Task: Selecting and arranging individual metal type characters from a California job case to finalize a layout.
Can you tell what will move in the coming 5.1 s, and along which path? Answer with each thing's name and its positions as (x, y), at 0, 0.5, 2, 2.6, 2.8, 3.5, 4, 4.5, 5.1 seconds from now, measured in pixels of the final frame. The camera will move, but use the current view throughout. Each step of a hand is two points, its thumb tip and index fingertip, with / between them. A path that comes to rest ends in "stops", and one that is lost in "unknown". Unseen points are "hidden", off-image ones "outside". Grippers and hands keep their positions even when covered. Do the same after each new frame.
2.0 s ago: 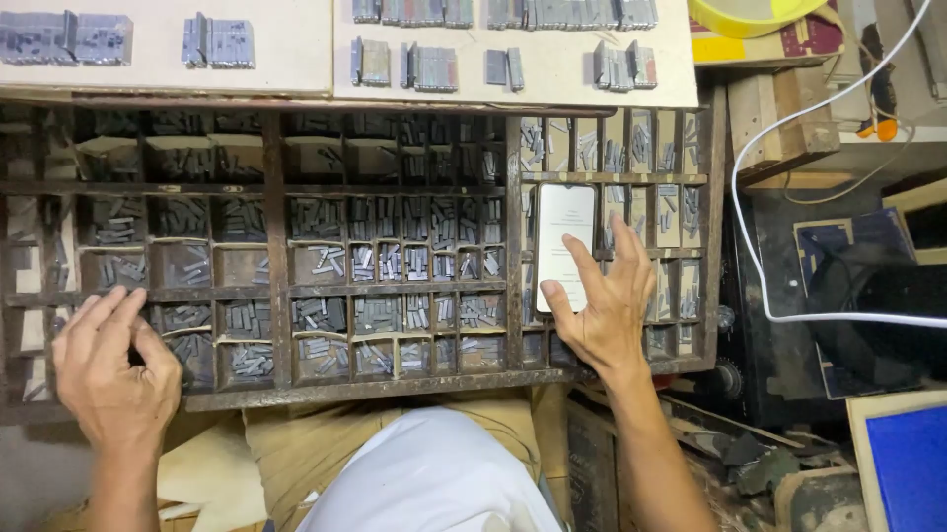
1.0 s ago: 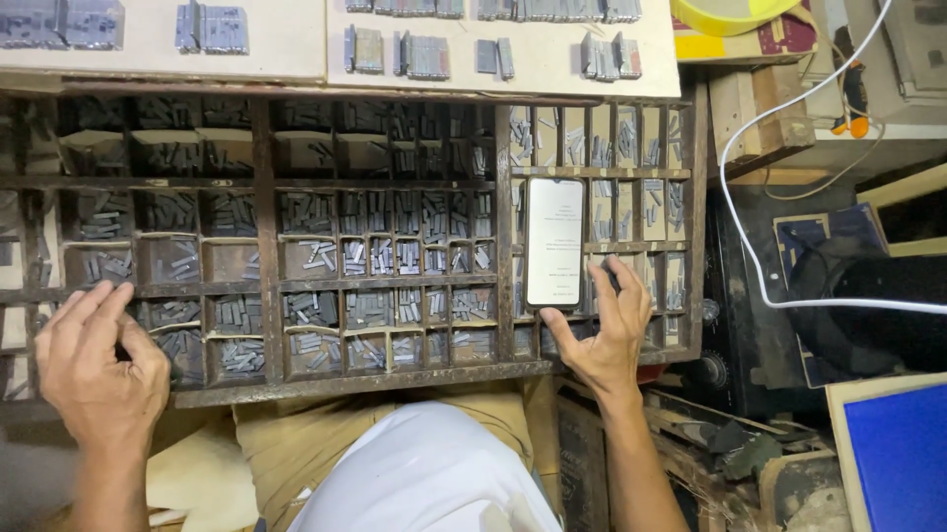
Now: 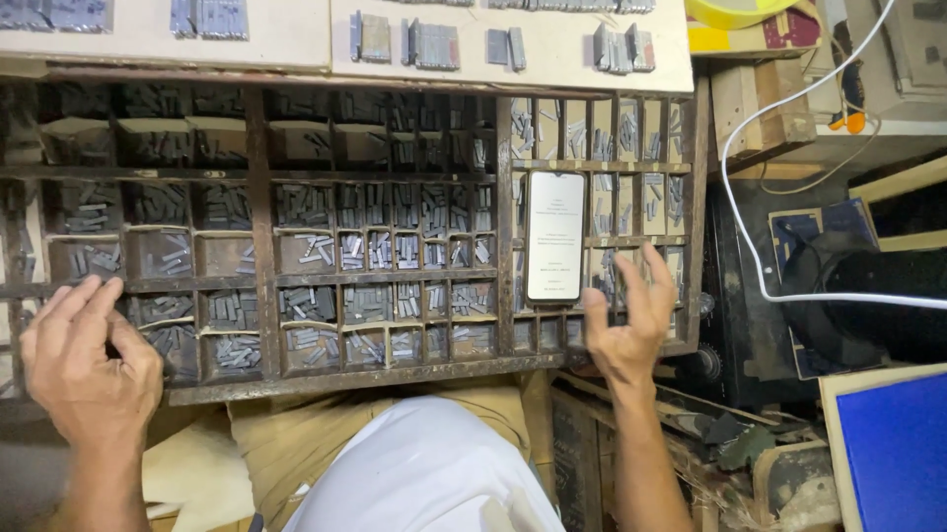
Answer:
right hand: (589, 290)/(614, 259) (612, 301)/(625, 282) (608, 303)/(600, 282) (603, 298)/(599, 274) (585, 289)/(583, 260) (568, 299)/(566, 270) (596, 303)/(599, 274) stops

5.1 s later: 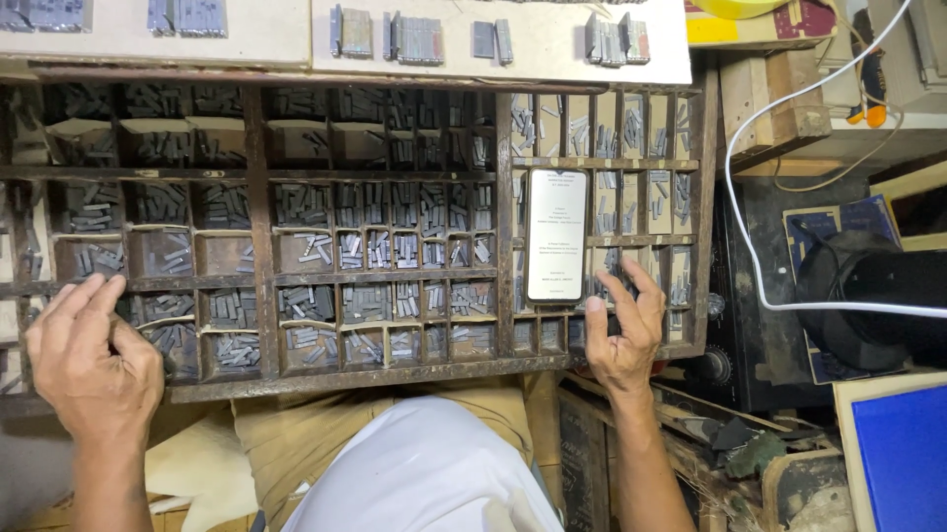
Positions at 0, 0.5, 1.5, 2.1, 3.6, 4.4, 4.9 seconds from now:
right hand: (595, 301)/(600, 273) (594, 301)/(599, 275) (593, 297)/(600, 270) (586, 297)/(597, 267) (577, 308)/(603, 271) (575, 309)/(602, 271) (528, 315)/(549, 268)

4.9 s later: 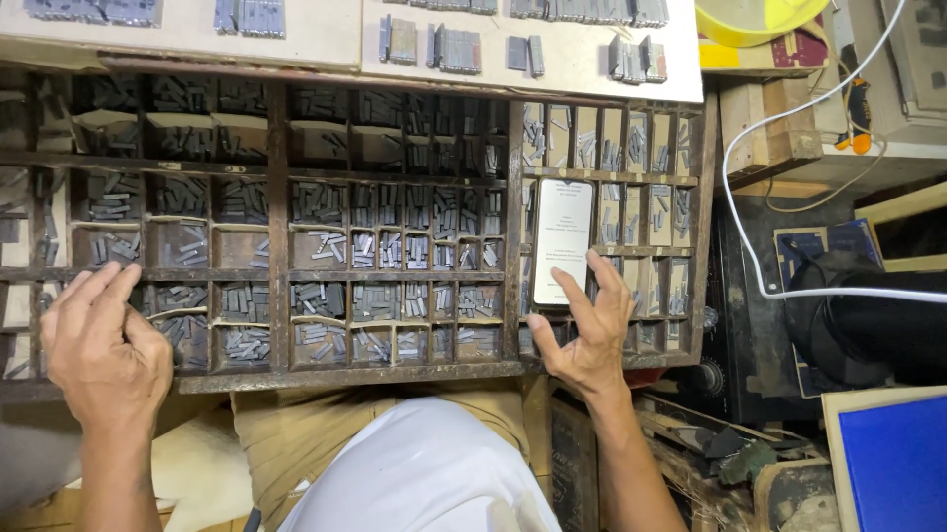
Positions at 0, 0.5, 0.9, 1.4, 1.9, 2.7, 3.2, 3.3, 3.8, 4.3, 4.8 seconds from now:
small metal type piece: hidden hidden hidden hidden hidden hidden (116, 304) (151, 300) (209, 297) (266, 300) (431, 333)
left hand: (114, 313)/(130, 267) (110, 319)/(127, 274) outside (43, 340)/(53, 298) (62, 323)/(54, 301) (8, 329)/(29, 341) (110, 310)/(87, 298) (142, 306)/(124, 295) (205, 305)/(185, 291) (254, 308)/(239, 293) (418, 344)/(411, 315)
right hand: (534, 318)/(555, 273) (524, 324)/(546, 281) (563, 311)/(587, 279) (569, 312)/(575, 288) (584, 322)/(599, 295) (569, 251)/(569, 243) (559, 264)/(570, 211) (561, 264)/(574, 210) (566, 262)/(578, 211) (554, 303)/(557, 277) (474, 355)/(473, 330)

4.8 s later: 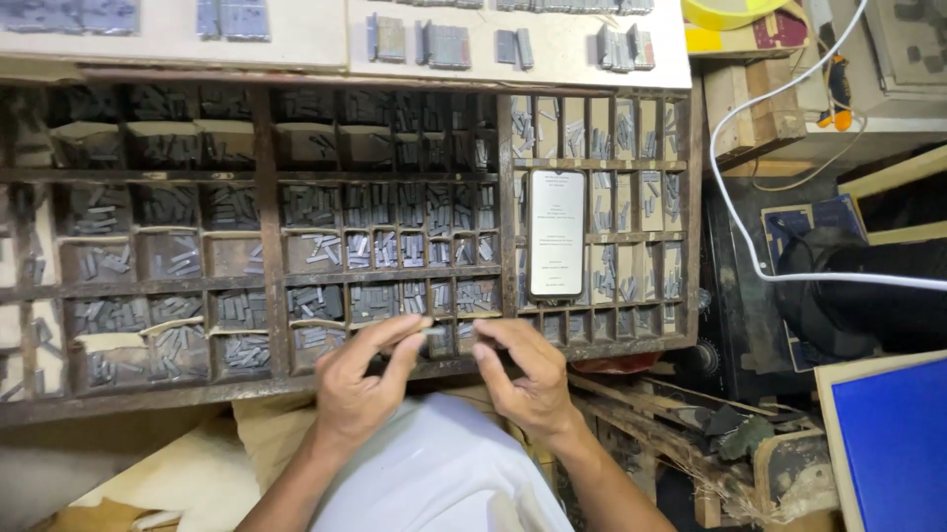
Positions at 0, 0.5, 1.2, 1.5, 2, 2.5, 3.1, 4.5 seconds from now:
smartphone with lit screen: (556, 233) (556, 233) (556, 233) (559, 232) (444, 245) (426, 234) stops
small metal type piece: (434, 331) (427, 339) (394, 340) hidden hidden hidden hidden hidden
left hand: (422, 343)/(413, 315) (414, 335)/(416, 316) (398, 351)/(395, 320) (389, 344)/(382, 308) (373, 332)/(379, 319) (385, 335)/(383, 311) (391, 333)/(393, 316) (465, 345)/(479, 329)
right hand: (477, 351)/(475, 326) (444, 348)/(444, 319) (521, 309)/(576, 271) (527, 285)/(582, 247) (422, 309)/(474, 249) (636, 169)/(636, 155) (597, 134)/(600, 129) (510, 329)/(504, 323)

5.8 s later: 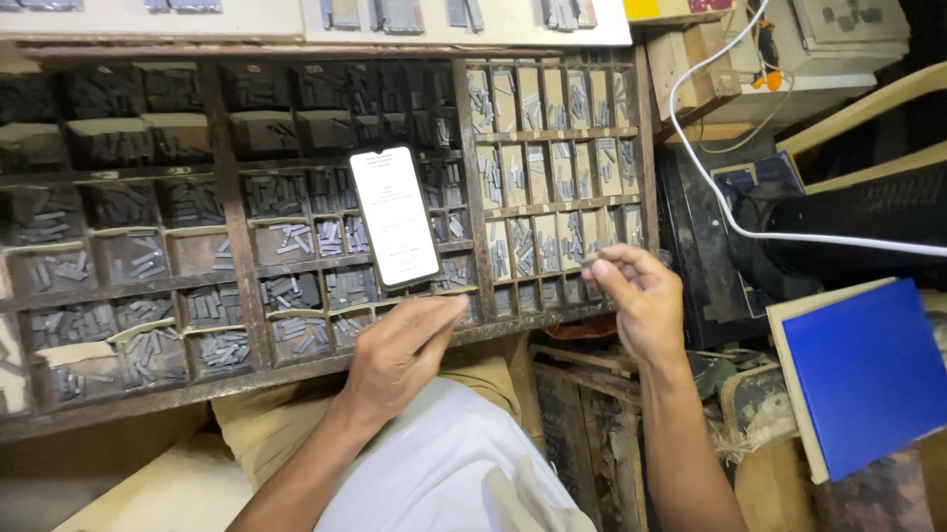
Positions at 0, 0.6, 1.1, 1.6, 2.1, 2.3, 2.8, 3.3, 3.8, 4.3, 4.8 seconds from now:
small metal type piece: hidden hidden hidden hidden hidden hidden hidden hidden hidden (568, 207) (496, 276)
left hand: (456, 319)/(469, 312) (488, 329)/(498, 302) (395, 317)/(399, 305) (397, 320)/(385, 293) (395, 315)/(379, 288) (391, 313)/(386, 294) (400, 320)/(388, 293) (399, 319)/(388, 295) (399, 324)/(395, 300) (416, 310)/(421, 303) (466, 292)/(480, 273)
right hand: (596, 264)/(602, 247) (509, 322)/(505, 289) (623, 173)/(621, 163) (612, 188)/(607, 180) (612, 188)/(608, 178) (624, 184)/(622, 178) (578, 189)/(581, 160) (607, 175)/(608, 178) (592, 185)/(577, 168) (578, 205)/(580, 184) (512, 273)/(508, 260)

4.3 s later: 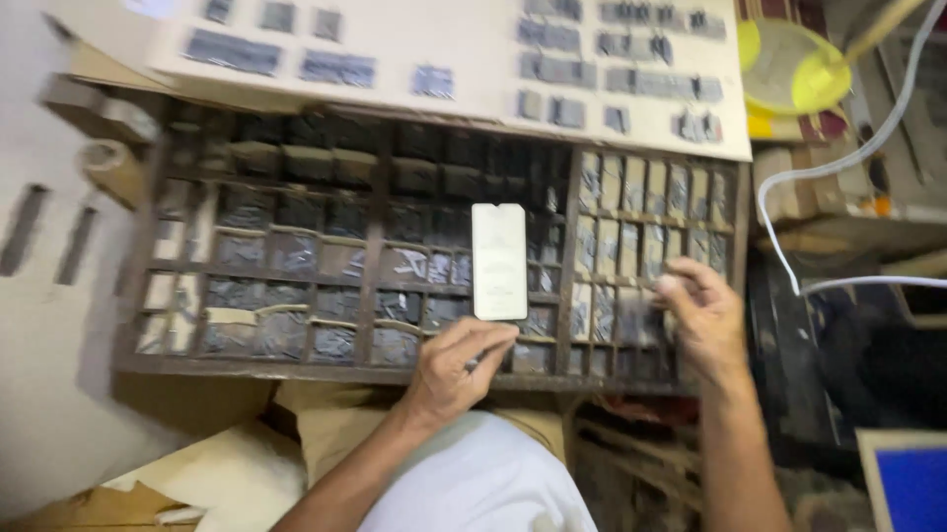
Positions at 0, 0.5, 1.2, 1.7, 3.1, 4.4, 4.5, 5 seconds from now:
small metal type piece: (657, 282) (584, 329) hidden hidden hidden hidden hidden hidden
left hand: (511, 341)/(519, 335) (561, 334)/(579, 319) (523, 328)/(548, 321) (551, 357)/(575, 352) (525, 351)/(540, 340) (540, 359)/(560, 346) (538, 361)/(560, 347) (547, 372)/(554, 350)
right hand: (667, 282)/(672, 263) (600, 329)/(597, 317) (603, 339)/(600, 322) (566, 348)/(568, 340) (580, 318)/(588, 309) (567, 351)/(560, 352) (567, 357)/(558, 356) (558, 376)/(563, 364)

